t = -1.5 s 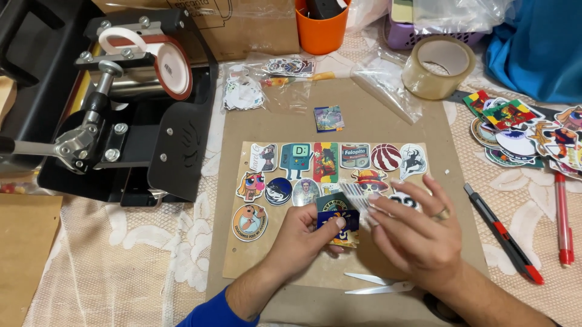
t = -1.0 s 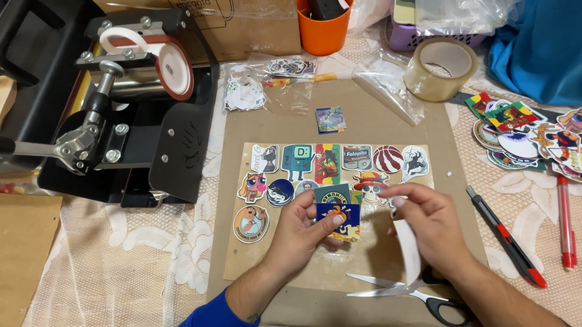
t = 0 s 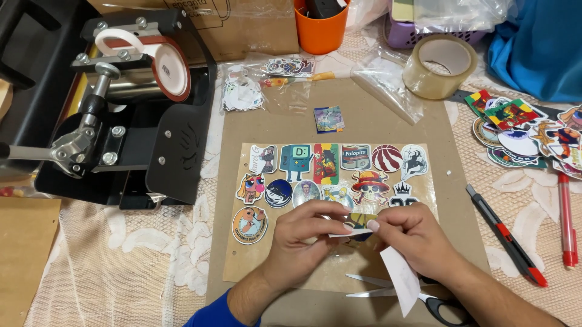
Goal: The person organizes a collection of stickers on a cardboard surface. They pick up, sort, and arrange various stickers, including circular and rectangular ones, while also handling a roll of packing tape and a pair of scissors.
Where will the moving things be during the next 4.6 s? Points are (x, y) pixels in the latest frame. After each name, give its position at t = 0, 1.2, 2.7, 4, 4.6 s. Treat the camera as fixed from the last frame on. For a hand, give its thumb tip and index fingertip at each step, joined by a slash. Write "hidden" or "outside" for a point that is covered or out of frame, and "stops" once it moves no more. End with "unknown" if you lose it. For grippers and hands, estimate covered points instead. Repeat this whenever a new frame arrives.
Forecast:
white rectangular sticker with rows of small colored shapes: (401, 278) (388, 251) (376, 110) stops
bunch of green, blue and yellow rectangular stickers: (353, 227) (351, 216) (326, 115) stops
red, yellow and green reggae sticker: (512, 113) (512, 113) (512, 113) (376, 212) (363, 204)
red, yellow and green reggae sticker: (481, 102) (481, 102) (481, 102) (481, 102) (464, 100)
left hand: (343, 234)/(349, 231) (338, 216)/(338, 226) (281, 173)/(286, 157) (371, 206)/(402, 200) (363, 192)/(369, 197)
right hand: (369, 223)/(375, 246) (386, 203)/(381, 209) (464, 132)/(459, 135) (440, 148)/(428, 134) (464, 103)/(476, 89)

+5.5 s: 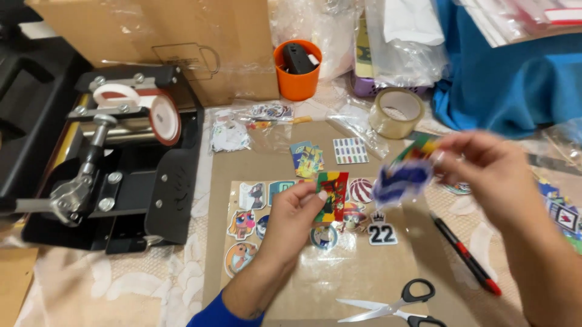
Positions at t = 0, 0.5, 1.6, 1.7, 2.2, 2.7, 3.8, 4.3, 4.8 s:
red, yellow and green reggae sticker: (331, 196) (333, 202) (355, 211) (354, 212) (317, 170) (354, 152) stops
red, yellow and green reggae sticker: (418, 150) (371, 205) (361, 215) (359, 215) (321, 172) (357, 152) stops
purple silhouette sticker: (401, 182) (362, 237) (362, 257) (362, 258) (355, 248) (363, 254) (363, 254) (363, 254) (356, 256)
cartoon girl with pink bubblegum sticker: hidden (360, 210) hidden hidden hidden (369, 208) (279, 255) (274, 258) (274, 258)
left hand: (326, 196)/(331, 188) (349, 225)/(348, 203) (350, 215)/(347, 195) (345, 213)/(342, 197) (313, 164)/(310, 158) (353, 132)/(335, 124) (282, 310)/(277, 265) (286, 285)/(274, 277) (347, 278)/(334, 253)
right hand: (437, 161)/(438, 149) (398, 208)/(401, 203) (363, 227)/(365, 211) (364, 227)/(367, 221) (376, 259)/(371, 257) (377, 218)/(394, 212) (288, 255)/(289, 238) (363, 285)/(381, 246) (365, 276)/(364, 239)

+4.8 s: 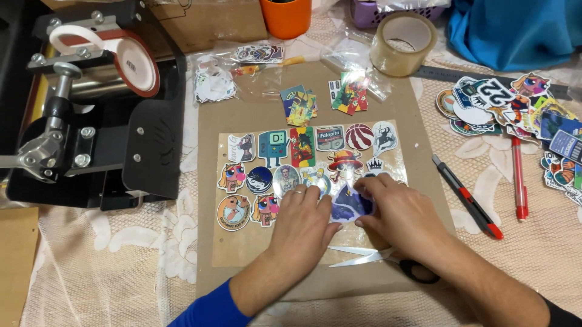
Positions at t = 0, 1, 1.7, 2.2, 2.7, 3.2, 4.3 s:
purple silhouette sticker: (349, 204) (312, 224) (227, 251) (242, 249) (240, 250) (273, 242) (298, 235)
purple silhouette sticker: hidden hidden (340, 211) (340, 211) (340, 211) (339, 211) (328, 197)
left hand: (341, 226)/(327, 202) (303, 241)/(301, 242) (257, 316)/(231, 273) (257, 315)/(235, 272) (259, 313)/(236, 271) (271, 248)/(268, 239) (292, 241)/(298, 239)
right hand: (359, 224)/(360, 188) (334, 219)/(330, 215) (236, 236)/(227, 214) (251, 236)/(244, 216) (251, 239)/(243, 218) (326, 224)/(321, 190) (337, 212)/(333, 214)

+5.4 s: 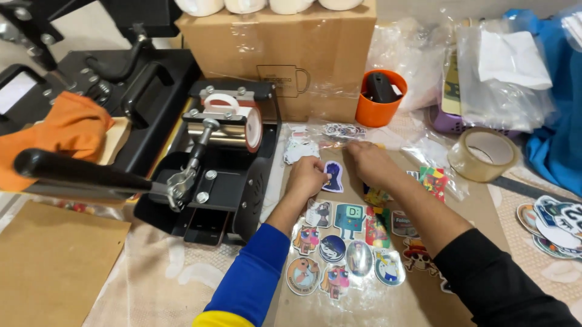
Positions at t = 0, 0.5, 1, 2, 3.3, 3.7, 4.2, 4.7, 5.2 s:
number 22 sticker with crown: outside outside (571, 218) (441, 277) (418, 292) (421, 298) (360, 219) (331, 183) (332, 185)
left hand: (329, 178)/(326, 172) (337, 192)/(329, 184) (371, 254)/(372, 243) (395, 275)/(394, 266) (415, 300)/(412, 297) (418, 305)/(412, 294) (347, 226)/(342, 217) (326, 184)/(313, 167) (345, 210)/(334, 202)
right hand: (356, 155)/(347, 150) (439, 259)/(428, 239) (555, 229)/(568, 201) (456, 275)/(434, 270) (427, 302)/(431, 301) (429, 299)/(428, 296) (437, 289)/(433, 287) (433, 290)/(431, 292) (574, 233)/outside

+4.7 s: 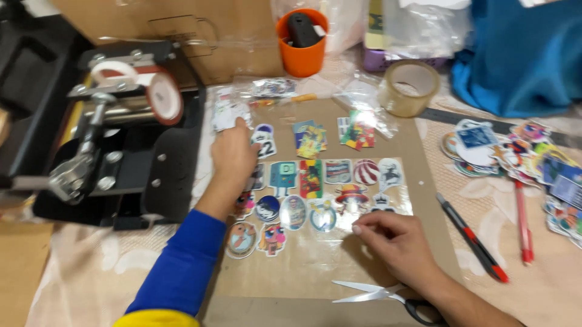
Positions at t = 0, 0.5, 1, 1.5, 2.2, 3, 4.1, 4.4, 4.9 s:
blue postage-stamp sticker: (476, 136) (478, 135) (472, 119) (365, 173) (357, 177) (423, 126) (376, 131) (354, 111) (333, 135)
white sticker with black figure: hidden hidden hidden (356, 167) (292, 155) (274, 140) (258, 145) stops
left hand: (259, 146)/(241, 131) (266, 169)/(256, 163) (279, 176)/(274, 169) (320, 191)/(328, 176) (281, 158)/(291, 158) (264, 149)/(267, 143) (241, 139)/(243, 144) (235, 133)/(237, 133) (234, 130)/(238, 130)
right hand: (356, 229)/(356, 231) (485, 150)/(498, 131) (488, 124)/(495, 120) (392, 174)/(394, 161) (384, 176)/(386, 160) (453, 126)/(448, 115) (400, 126)/(403, 116) (374, 108)/(377, 98) (345, 130)/(345, 121)

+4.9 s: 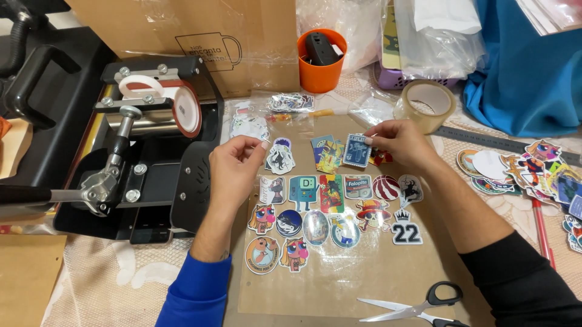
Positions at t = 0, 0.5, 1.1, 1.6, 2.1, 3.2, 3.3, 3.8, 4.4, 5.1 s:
blue postage-stamp sticker: (357, 151) (329, 152) stops
orange lettering sticker: (518, 170) (518, 170) hidden hidden (538, 176) (356, 216) (358, 213) (317, 188) (238, 192) (251, 193)
cartoon girl with pink bubblegum sticker: (543, 151) (543, 151) (543, 151) (543, 151) (543, 151) (543, 151) (543, 151) (539, 150) (370, 155) (279, 194)
left hand: (262, 144)/(265, 145) (259, 143)/(261, 144) (257, 145)/(255, 146) (262, 148)/(262, 149) (250, 143)/(248, 145) (349, 223)/(361, 209) (349, 224)/(362, 212) (314, 200)/(323, 181) (238, 202)/(229, 187) (257, 208)/(261, 208)
right hand: (366, 145)/(365, 136) (337, 142)/(338, 136) (521, 143)/(526, 139) (483, 171)/(500, 150) (519, 170)/(523, 161) (530, 203)/(544, 176) (526, 201)/(541, 181) (524, 160)/(543, 133) (384, 144)/(377, 140) (291, 184)/(285, 177)

